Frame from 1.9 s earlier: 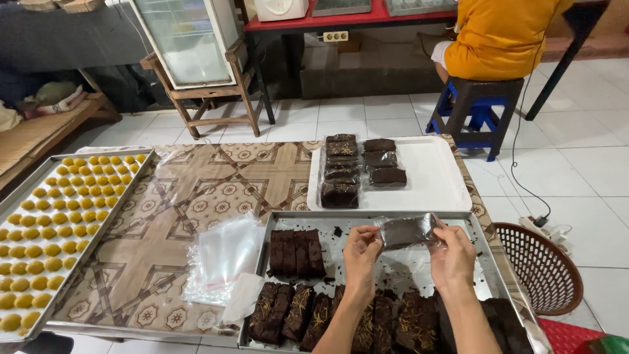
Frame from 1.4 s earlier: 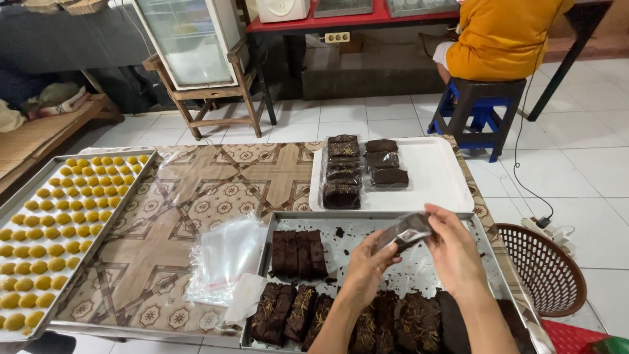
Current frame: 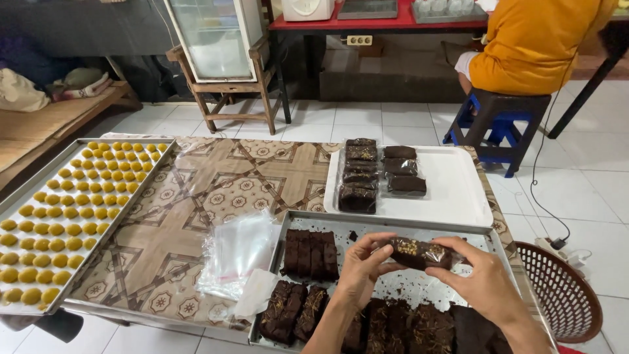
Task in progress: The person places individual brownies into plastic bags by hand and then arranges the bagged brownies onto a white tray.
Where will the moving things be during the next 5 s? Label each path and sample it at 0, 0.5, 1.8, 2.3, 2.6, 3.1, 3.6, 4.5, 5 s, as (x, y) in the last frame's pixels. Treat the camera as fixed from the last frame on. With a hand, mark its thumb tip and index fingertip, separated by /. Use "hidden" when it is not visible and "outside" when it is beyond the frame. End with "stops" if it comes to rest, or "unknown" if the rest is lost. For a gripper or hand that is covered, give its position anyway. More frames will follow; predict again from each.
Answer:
bagged brownie: (421, 253) (420, 240) (426, 212) (418, 211) (410, 207) (403, 200) stops
left hand: (390, 250)/(393, 241) (392, 234)/(395, 221) (395, 202)/(393, 203) (382, 205)/(384, 199) (355, 218)/(359, 213) (293, 250)/(298, 248) (260, 285)/(266, 282) (243, 280)/(240, 270) (263, 262)/(251, 253)
right hand: (430, 278)/(432, 244) (430, 253)/(432, 232) (441, 221)/(440, 201) (436, 216)/(434, 202) (420, 207)/(421, 200) (412, 202)/(418, 192) (405, 209)/(422, 184) (438, 265)/(433, 251) (494, 303)/(492, 284)

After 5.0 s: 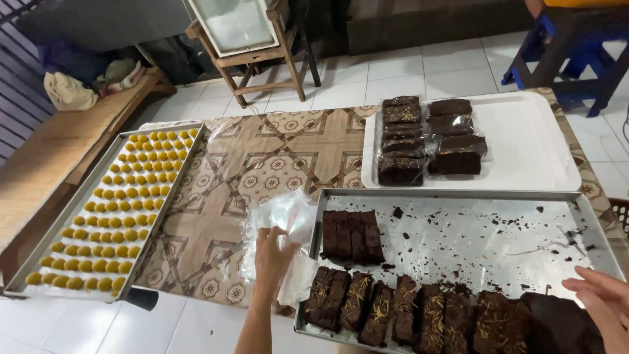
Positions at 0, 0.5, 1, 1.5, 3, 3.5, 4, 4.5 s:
clear plastic bag: hidden hidden hidden hidden (279, 219) (291, 221) (362, 280) outside
left hand: (298, 243)/(286, 235) (288, 235)/(286, 239) (290, 237)/(284, 239) (291, 242)/(285, 236) (284, 217)/(287, 216) (277, 197)/(277, 201) (408, 332)/(378, 277) outside

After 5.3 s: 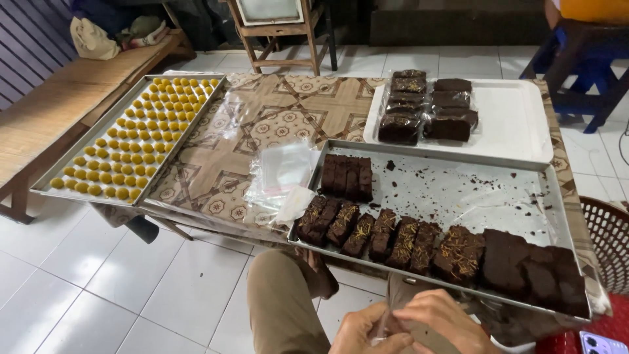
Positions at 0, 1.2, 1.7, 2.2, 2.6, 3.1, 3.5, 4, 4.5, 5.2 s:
clear plastic bag: (398, 313) hidden hidden (376, 275) (363, 271) (356, 267) (287, 258) (287, 271) (284, 270) (280, 270)
unwrapped brownie slice: (365, 179) (365, 179) (365, 179) (365, 179) (365, 179) (365, 179) (365, 179) (365, 179) (360, 171) (356, 162)
left hand: (409, 331)/(392, 335) (420, 280)/(412, 283) unknown

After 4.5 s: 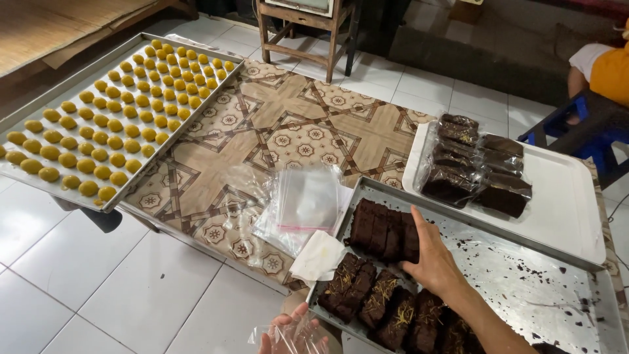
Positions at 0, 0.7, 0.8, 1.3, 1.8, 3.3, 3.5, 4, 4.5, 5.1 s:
clear plastic bag: (292, 338) (286, 336) (285, 336) (281, 331) (332, 286) (348, 284) (344, 279) (350, 272) (365, 255) (369, 237)
unwrapped brownie slice: (410, 237) (412, 229) (408, 227) (413, 235) (420, 239) (420, 239) (420, 239) (420, 239) (435, 242) (463, 260)
left hand: (266, 331)/(289, 321) (262, 333)/(285, 322) (260, 334)/(283, 322) (257, 332)/(277, 317) (292, 267)/(294, 252) (308, 256)/(318, 245) (306, 258)/(314, 243) (311, 249)/(314, 237) (327, 232)/(326, 222) (340, 218)/(335, 208)
right hand: (401, 266)/(413, 206) (405, 249)/(409, 201) (405, 245)/(404, 200) (417, 255)/(410, 218) (424, 238)/(430, 205) (409, 227)/(425, 199) (430, 220)/(429, 198) (407, 242)/(415, 206) (421, 239)/(422, 216) (446, 252)/(436, 232)

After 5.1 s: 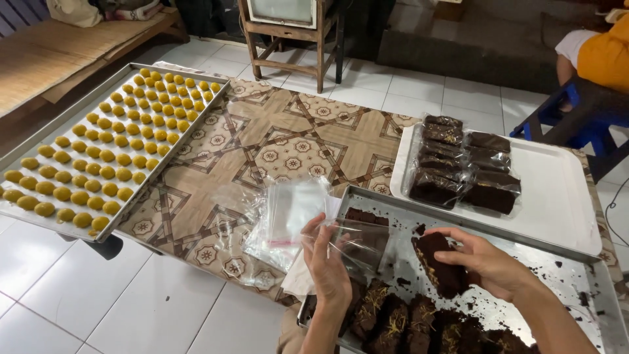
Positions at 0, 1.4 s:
clear plastic bag: (356, 246) (368, 241)
unwrapped brownie slice: (439, 265) (447, 286)
left hand: (325, 229)/(321, 219) (365, 250)/(361, 222)
right hand: (434, 255)/(425, 234) (442, 276)/(432, 245)

